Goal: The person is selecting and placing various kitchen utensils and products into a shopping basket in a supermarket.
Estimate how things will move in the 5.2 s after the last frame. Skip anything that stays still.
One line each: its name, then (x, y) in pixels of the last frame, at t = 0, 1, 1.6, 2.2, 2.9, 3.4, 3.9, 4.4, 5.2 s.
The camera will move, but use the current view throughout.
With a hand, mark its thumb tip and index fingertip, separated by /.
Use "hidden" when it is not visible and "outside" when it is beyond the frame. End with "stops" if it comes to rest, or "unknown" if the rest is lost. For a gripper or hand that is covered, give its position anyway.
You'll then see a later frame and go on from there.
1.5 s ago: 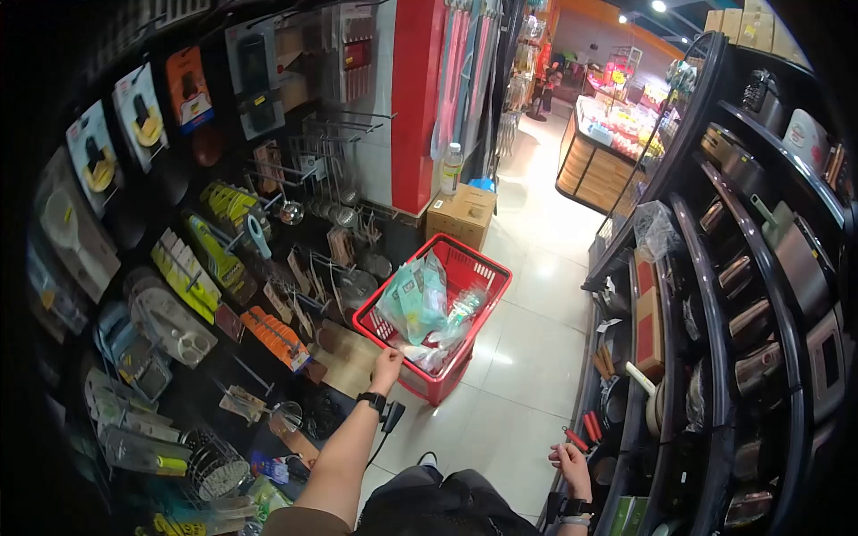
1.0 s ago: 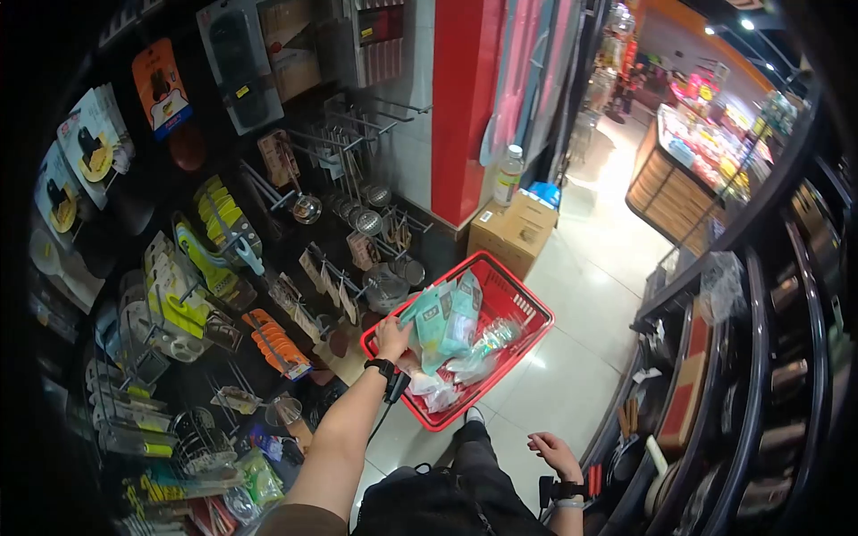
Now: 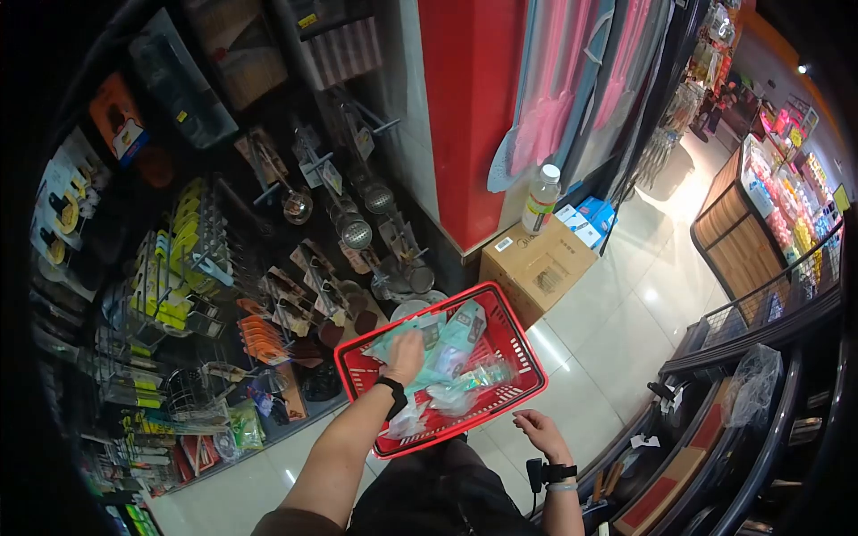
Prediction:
teal pouch with purple contents: (457, 339) (480, 383) (531, 406) (435, 409) (299, 500) (240, 525) (193, 528) (175, 523) (144, 494)
left hand: (426, 349)/(424, 336) (427, 398)/(431, 398) (391, 346)/(389, 342) (349, 429)/(354, 416) outside outside unknown
right hand: (518, 418)/(514, 416) (485, 397)/(492, 369) (544, 416)/(548, 401) (438, 439)/(430, 423) outside/(239, 529) outside (168, 534)/(163, 531) (150, 528)/(148, 524) (126, 506)/(128, 506)

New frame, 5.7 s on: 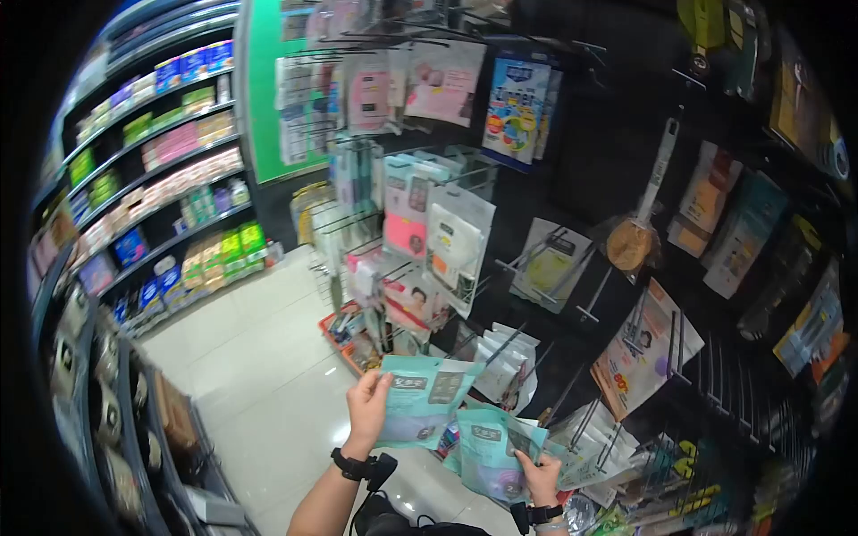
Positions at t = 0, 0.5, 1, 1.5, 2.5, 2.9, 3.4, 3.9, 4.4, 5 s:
teal pouch with purple contents: (421, 401) (447, 293) (457, 283) (469, 282) (490, 282) (505, 281) (538, 267) (535, 239) stops
white pouch with green contents: hidden hidden hidden hidden hidden hidden hidden (556, 339) (527, 325) (501, 278)
teal pouch with purple contents: (499, 456) (507, 471) (521, 454) (523, 446) (525, 454) (527, 453) (541, 458) (544, 433) (527, 442) (531, 436)
left hand: (392, 373)/(395, 372) (460, 282)/(464, 289) (458, 278)/(458, 284) (458, 273)/(461, 276) (472, 255)/(466, 273) (491, 253)/(483, 270) (520, 249)/(510, 251) (538, 358)/(547, 350) (518, 367)/(525, 362) (473, 273)/(477, 273)
right hand: (520, 455)/(524, 456) (520, 488)/(522, 491) (531, 466)/(534, 467) (537, 455)/(539, 457) (539, 464)/(541, 464) (540, 464)/(543, 463) (557, 469)/(562, 465) (565, 445)/(581, 437) (553, 442)/(577, 425) (552, 441)/(572, 429)

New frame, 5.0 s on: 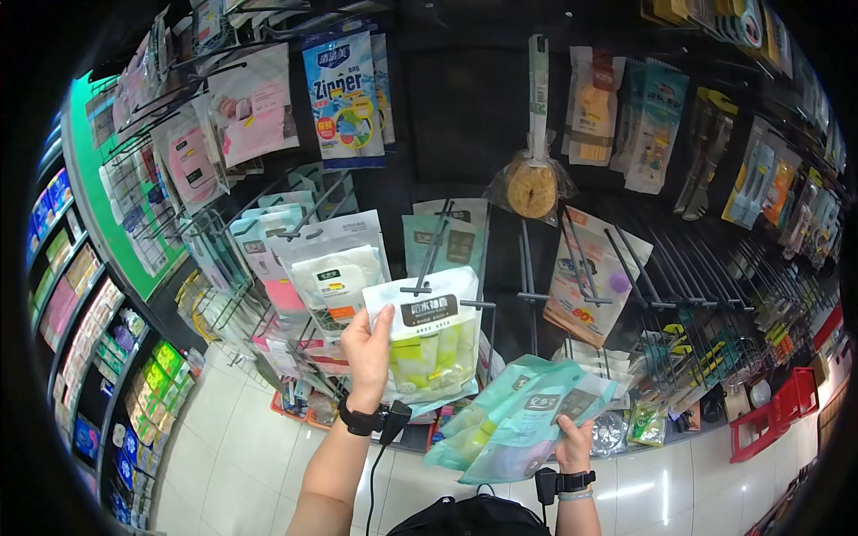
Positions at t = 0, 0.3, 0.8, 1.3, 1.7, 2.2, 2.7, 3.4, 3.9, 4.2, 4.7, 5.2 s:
white pouch with green contents: (428, 335) (426, 325) (445, 288) (427, 256) (427, 256) (427, 256) (427, 256) hidden hidden hidden hidden hidden
teal pouch with yellow-green contents: hidden hidden hidden hidden (422, 393) (411, 348) (433, 312) (397, 270) (397, 270) (397, 270) hidden hidden
teal pouch with yellow-green contents: hidden hidden hidden hidden hidden (440, 437) (447, 430) (438, 416) (417, 355) (422, 337) (441, 302) (426, 292)
teal pouch with purple contents: (536, 425) (539, 423) (546, 425) (539, 430) (505, 430) (513, 424) (519, 424) (505, 413) (498, 423) (501, 426) (513, 425) (484, 398)
left hand: (388, 308)/(392, 303) (386, 303)/(389, 301) (409, 270)/(404, 280) (456, 327)/(453, 313) (440, 368)/(440, 365) (381, 315)/(391, 320) (401, 280)/(404, 289) (466, 375)/(463, 346) (393, 310)/(400, 310) (390, 293)/(398, 293) (410, 265)/(409, 265) (448, 362)/(446, 349)
right hand: (560, 419)/(571, 396) (561, 422)/(574, 400) (570, 424)/(583, 400) (565, 420)/(574, 396) (520, 418)/(523, 403) (533, 421)/(537, 406) (540, 421)/(546, 405) (519, 418)/(520, 397) (510, 423)/(514, 402) (517, 428)/(519, 412) (530, 422)/(531, 408) (494, 401)/(492, 391)

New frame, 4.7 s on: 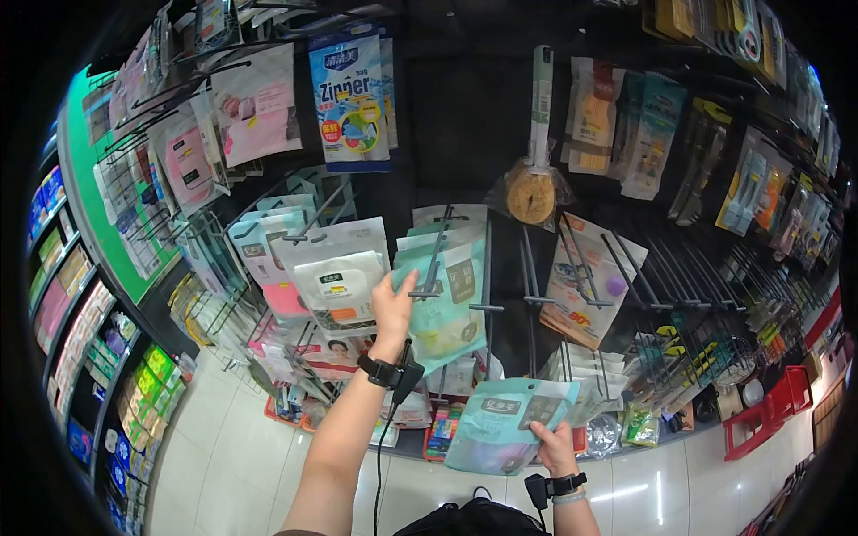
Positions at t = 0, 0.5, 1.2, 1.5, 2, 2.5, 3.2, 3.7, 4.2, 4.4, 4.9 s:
teal pouch with purple contents: (511, 426) (481, 401) (429, 334) (441, 312) (448, 286) (448, 286) hidden hidden hidden hidden hidden
left hand: (411, 269)/(409, 269) (452, 365)/(449, 352) (404, 292)/(403, 294) (412, 276)/(404, 277) (419, 342)/(390, 324) (529, 467)/(540, 459) (707, 468)/(711, 470) (771, 422)/(767, 424) (789, 421)/(788, 422) (801, 403)/(800, 402) (807, 389)/(805, 389)
right hand: (532, 422)/(532, 408) (497, 402)/(494, 392) (507, 410)/(500, 404) (522, 417)/(515, 414) (581, 475)/(580, 468) (634, 512)/(626, 508) (729, 521)/(722, 527) (788, 477)/(787, 475) unknown

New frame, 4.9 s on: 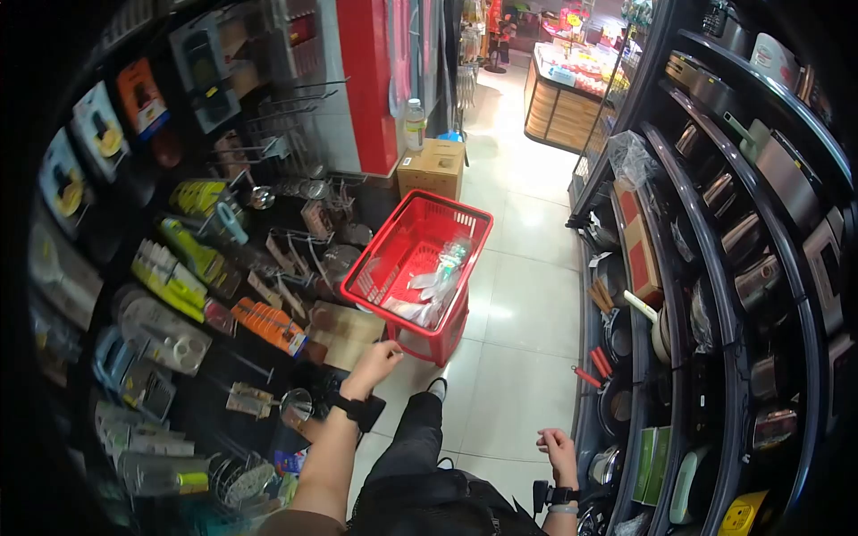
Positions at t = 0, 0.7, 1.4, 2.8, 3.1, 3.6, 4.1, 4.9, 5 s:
white and brown pack of wooden picks: hidden hidden hidden hidden hidden hidden (427, 240) (277, 449) (264, 468)
bunch of wooden pick packs: hidden (423, 320) (400, 306) (417, 258) (431, 244) (454, 235) (456, 233) (300, 406) (282, 426)
left hand: (400, 352)/(397, 348) (429, 299)/(422, 285) (442, 320)/(429, 303) (400, 237)/(401, 230) (418, 212)/(424, 211) (433, 191)/(443, 194) (447, 243)/(425, 232) (325, 484)/(289, 477) (315, 509)/(281, 505)
right hand: (547, 435)/(540, 437) (553, 370)/(548, 374) (550, 330)/(546, 335) (420, 277)/(424, 239) (447, 267)/(432, 249) (473, 240)/(449, 239) (464, 250)/(441, 250) (317, 423)/(300, 419) (303, 440)/(297, 442)

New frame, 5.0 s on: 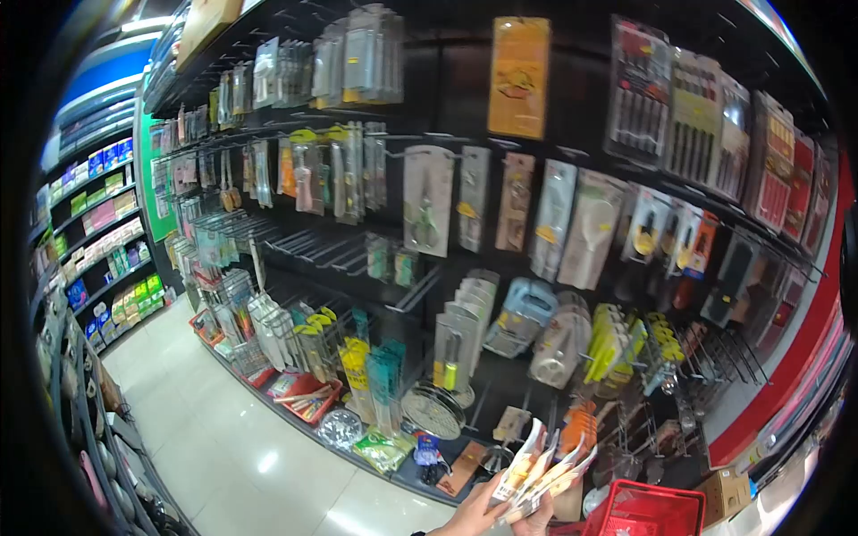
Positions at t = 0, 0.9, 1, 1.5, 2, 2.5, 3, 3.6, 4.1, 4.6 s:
white and brown pack of wooden picks: (521, 464) (223, 321) (213, 295) (195, 213) (185, 179) (185, 176) (203, 173) (221, 169) (209, 169) (209, 169)
white and brown pack of wooden picks: hidden hidden hidden (259, 338) (246, 314) (232, 309) (236, 303) (227, 292) (205, 239) (187, 226)
bunch of wooden pick packs: (555, 476) (326, 386) (303, 370) (280, 331) (262, 313) (244, 310) (251, 303) (241, 297) (215, 242) (195, 239)
left hand: (509, 506)/(502, 479) (227, 368)/(218, 357) (215, 343)/(205, 330) (193, 236)/(191, 229) (187, 192)/(187, 185) (187, 187)/(190, 181) (203, 183)/(206, 177) (219, 185)/(222, 181) (187, 248)/(194, 248) (180, 222)/(186, 225)
right hand: (543, 492)/(531, 485) (318, 406)/(317, 407) (297, 387)/(296, 387) (272, 341)/(271, 341) (241, 323)/(243, 323) (223, 321)/(227, 321) (230, 317)/(234, 316) (222, 309)/(225, 308) (197, 253)/(211, 247) (180, 251)/(193, 241)

